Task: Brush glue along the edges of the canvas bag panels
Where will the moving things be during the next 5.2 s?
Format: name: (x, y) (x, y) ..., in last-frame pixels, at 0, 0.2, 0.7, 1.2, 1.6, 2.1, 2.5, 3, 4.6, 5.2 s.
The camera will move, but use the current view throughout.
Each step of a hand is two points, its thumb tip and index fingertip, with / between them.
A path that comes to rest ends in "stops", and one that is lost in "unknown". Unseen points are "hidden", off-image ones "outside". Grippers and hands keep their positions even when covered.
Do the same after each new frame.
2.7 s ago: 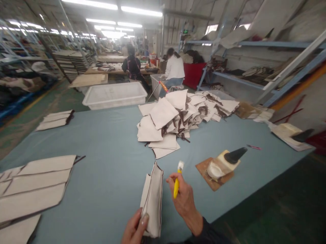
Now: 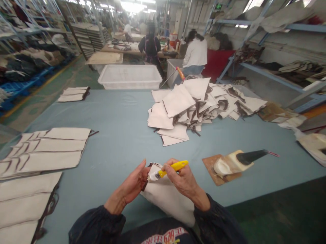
yellow-handled glue brush: (170, 169) (174, 163) (172, 162) (170, 176) (167, 176) (174, 168) (172, 184) (170, 178) (175, 192) (185, 196)
cream canvas bag with brown trim: (168, 196) (168, 194) (166, 192) (165, 192) (164, 191) (166, 190) (165, 189) (167, 185) hidden (163, 166)
left hand: (150, 160)/(166, 172) (149, 159)/(166, 170) (147, 157)/(165, 168) (146, 156)/(165, 168) (145, 157)/(164, 167) (145, 157)/(164, 164) stops
right hand: (164, 166)/(162, 173) (169, 160)/(167, 165) (167, 161)/(164, 166) (164, 168)/(161, 175) (167, 168)/(163, 174) (166, 169)/(163, 174) (165, 179)/(163, 182) (167, 177)/(163, 180) (175, 185)/(169, 191) (182, 190)/(176, 195)

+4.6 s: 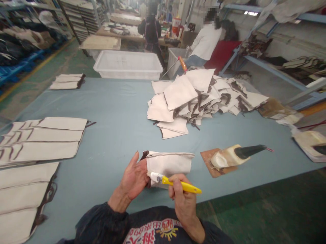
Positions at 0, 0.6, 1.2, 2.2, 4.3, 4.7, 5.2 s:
yellow-handled glue brush: (175, 184) (185, 188) (176, 187) (188, 186) (184, 156) (178, 159) (195, 193)
cream canvas bag with brown trim: hidden (164, 159) (165, 162) (162, 175) (167, 178) (162, 173) (162, 166)
right hand: (176, 178)/(169, 183) (183, 182)/(176, 186) (177, 180)/(170, 186) (182, 178)/(177, 187) (180, 154)/(175, 151) (177, 160)/(171, 158) (186, 184)/(180, 189)

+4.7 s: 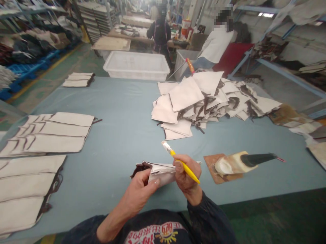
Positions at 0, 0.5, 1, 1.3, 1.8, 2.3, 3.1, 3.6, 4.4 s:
yellow-handled glue brush: (180, 161) (195, 197) (202, 211) (181, 205) (181, 192) (195, 195) (199, 200) (229, 184) (194, 190)
cream canvas bag with brown trim: (163, 174) (163, 167) (161, 163) (155, 161) (156, 164) (159, 164) (167, 165) (171, 153) (174, 152)
left hand: (162, 179)/(167, 175) (157, 184)/(160, 192) (155, 182)/(159, 190) (158, 179)/(162, 187) (163, 181)/(165, 187) (160, 182)/(161, 192) (166, 181)/(166, 194) (172, 162)/(170, 173) (174, 162)/(173, 171)
right hand: (179, 162)/(173, 159) (187, 187)/(180, 191) (194, 201)/(184, 203) (176, 190)/(171, 202) (175, 181)/(174, 197) (197, 180)/(188, 192) (199, 191)/(190, 199) (236, 179)/(222, 182) (196, 202)/(190, 196)

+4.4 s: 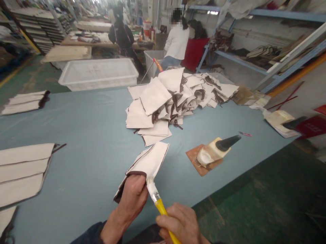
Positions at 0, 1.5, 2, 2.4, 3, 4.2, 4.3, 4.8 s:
yellow-handled glue brush: (163, 211) (143, 199) (137, 222) (131, 233) (130, 234) (133, 233) (134, 233) (146, 233)
cream canvas bag with brown trim: (145, 166) (135, 171) stops
left hand: (144, 179)/(144, 191) (149, 199)/(154, 188) (148, 222)/(150, 230) (136, 236)/outside (131, 243)/outside (132, 237)/outside (134, 237)/outside (145, 238)/outside
right hand: (165, 226)/(158, 222) (169, 200)/(163, 188) (147, 236)/(145, 235) (142, 238)/(136, 240) (149, 223)/(144, 228) (151, 233)/(148, 235) (151, 234)/(148, 234) (164, 223)/(164, 233)

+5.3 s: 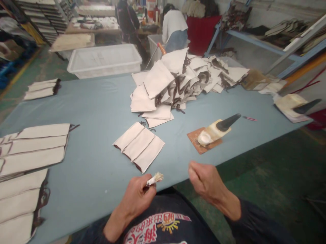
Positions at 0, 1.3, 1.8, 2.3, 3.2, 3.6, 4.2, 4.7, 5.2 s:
yellow-handled glue brush: (151, 181) (148, 184) (151, 188) (152, 190) (147, 188) (149, 188) (147, 178) (142, 176) (145, 176)
left hand: (150, 185)/(147, 192) (151, 186)/(148, 194) (155, 193)/(149, 199) (155, 194)/(151, 200) (150, 191)/(146, 199) (149, 192)/(148, 198) (151, 180)/(146, 188) (149, 177)/(141, 187) (150, 174)/(146, 185)
right hand: (191, 165)/(193, 176) (187, 166)/(190, 177) (164, 181)/(160, 183) (161, 182)/(162, 186) (161, 186)/(164, 194) (165, 186)/(167, 192) (160, 174)/(161, 184) (191, 184)/(191, 187) (198, 202)/(198, 210)

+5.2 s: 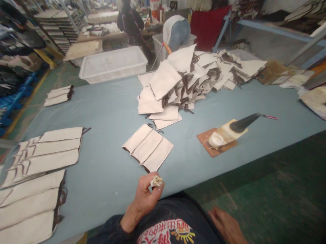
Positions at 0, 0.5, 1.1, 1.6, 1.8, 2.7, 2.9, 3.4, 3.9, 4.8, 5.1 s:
yellow-handled glue brush: (155, 182) (152, 181) (149, 184) (147, 187) (148, 188) (141, 175) (147, 174) (148, 184) (150, 181) stops
left hand: (161, 181)/(157, 192) (153, 181)/(157, 173) (146, 179)/(152, 169) (145, 184)/(153, 173) (146, 184)/(153, 173) (139, 174)/(145, 168) (150, 176)/(154, 174) (154, 183)/(162, 183) (156, 184)/(162, 185) (157, 183)/(154, 194) (151, 183)/(149, 192)
right hand: (211, 209)/(212, 218) (203, 210)/(204, 217) (165, 191)/(171, 207) (157, 197)/(159, 212) (156, 197)/(160, 211) (185, 179)/(192, 190) (169, 183)/(176, 197) (159, 169)/(156, 170) (157, 169)/(156, 167) (172, 160)/(171, 165) (167, 165)/(167, 169)

